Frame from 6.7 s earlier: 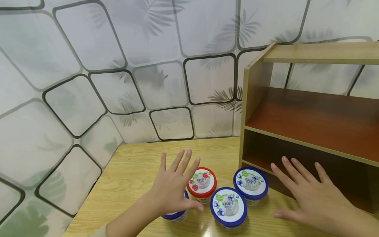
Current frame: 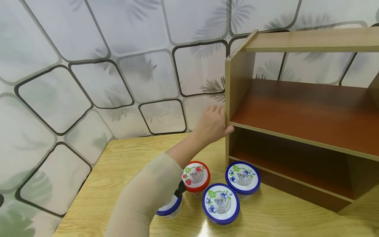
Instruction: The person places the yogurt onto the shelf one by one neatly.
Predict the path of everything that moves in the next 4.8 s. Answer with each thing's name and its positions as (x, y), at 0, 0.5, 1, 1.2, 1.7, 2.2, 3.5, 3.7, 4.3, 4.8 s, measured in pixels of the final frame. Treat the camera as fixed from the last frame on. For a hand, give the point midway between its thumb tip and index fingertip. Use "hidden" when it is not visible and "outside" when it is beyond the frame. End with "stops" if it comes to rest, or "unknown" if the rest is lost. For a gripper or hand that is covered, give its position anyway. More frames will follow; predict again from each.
wooden shelf unit: (305, 118) (293, 119) (283, 118) (277, 117) (265, 115) (260, 114) (245, 115) (239, 115) (229, 115) (222, 115)
left hand: (227, 120) (218, 123) (208, 127) (205, 128) (195, 130) (193, 130) (181, 137) (177, 137) (168, 137) (162, 137)

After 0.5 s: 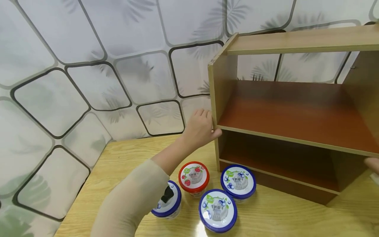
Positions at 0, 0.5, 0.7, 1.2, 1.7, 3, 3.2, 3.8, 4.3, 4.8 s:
wooden shelf unit: (290, 118) (280, 118) (274, 117) (262, 115) (257, 113) (242, 115) (236, 115) (226, 116) (219, 115) (214, 116)
left hand: (216, 123) (206, 127) (202, 129) (193, 131) (190, 131) (178, 138) (174, 138) (166, 138) (160, 139) (156, 138)

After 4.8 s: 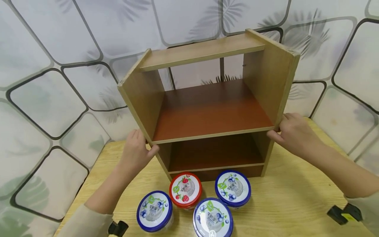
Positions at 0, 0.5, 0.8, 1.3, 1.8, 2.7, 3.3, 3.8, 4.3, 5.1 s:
wooden shelf unit: (211, 115) (207, 114) (205, 113) (203, 111) stops
left hand: (153, 138) (149, 137) (148, 137) (146, 133) (147, 133) (147, 144) (147, 159) (150, 188) (149, 219) (150, 233)
right hand: (273, 129) (267, 129) (265, 127) (260, 125) stops

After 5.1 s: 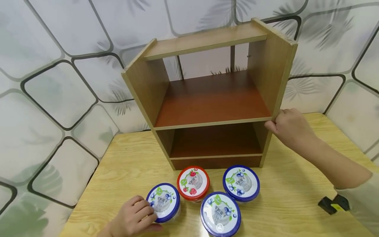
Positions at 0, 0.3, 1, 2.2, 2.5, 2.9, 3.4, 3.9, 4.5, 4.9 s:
blue-lidded yogurt tub: (163, 204) (162, 203) (162, 202) (157, 166) (161, 166) (172, 160) (185, 148) (200, 143) (216, 134) (226, 127)
left hand: (160, 223) (159, 222) (157, 217) (148, 184) (153, 184) (163, 177) (176, 165) (193, 160) (209, 150) (219, 142)

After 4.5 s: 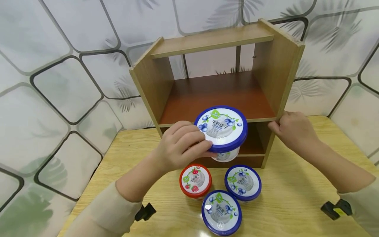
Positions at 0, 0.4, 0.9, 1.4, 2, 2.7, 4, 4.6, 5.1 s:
blue-lidded yogurt tub: (221, 132) (232, 126) (238, 116) (236, 102) (239, 99) (243, 94) stops
left hand: (214, 148) (224, 140) (232, 129) (232, 110) (237, 102) (243, 94) (245, 101) (239, 128) (224, 143)

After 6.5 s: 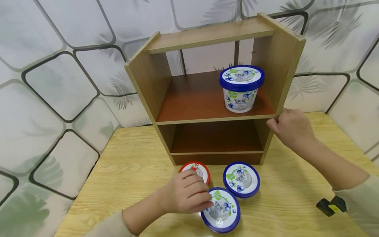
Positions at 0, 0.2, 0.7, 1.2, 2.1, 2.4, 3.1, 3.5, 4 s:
blue-lidded yogurt tub: (220, 210) (220, 210) (220, 210) (220, 210) (219, 211) (219, 210) (219, 206) (217, 202) (218, 192)
left hand: (211, 200) (211, 213) (215, 225) (215, 228) (214, 229) (214, 228) (214, 223) (213, 220) (214, 210)

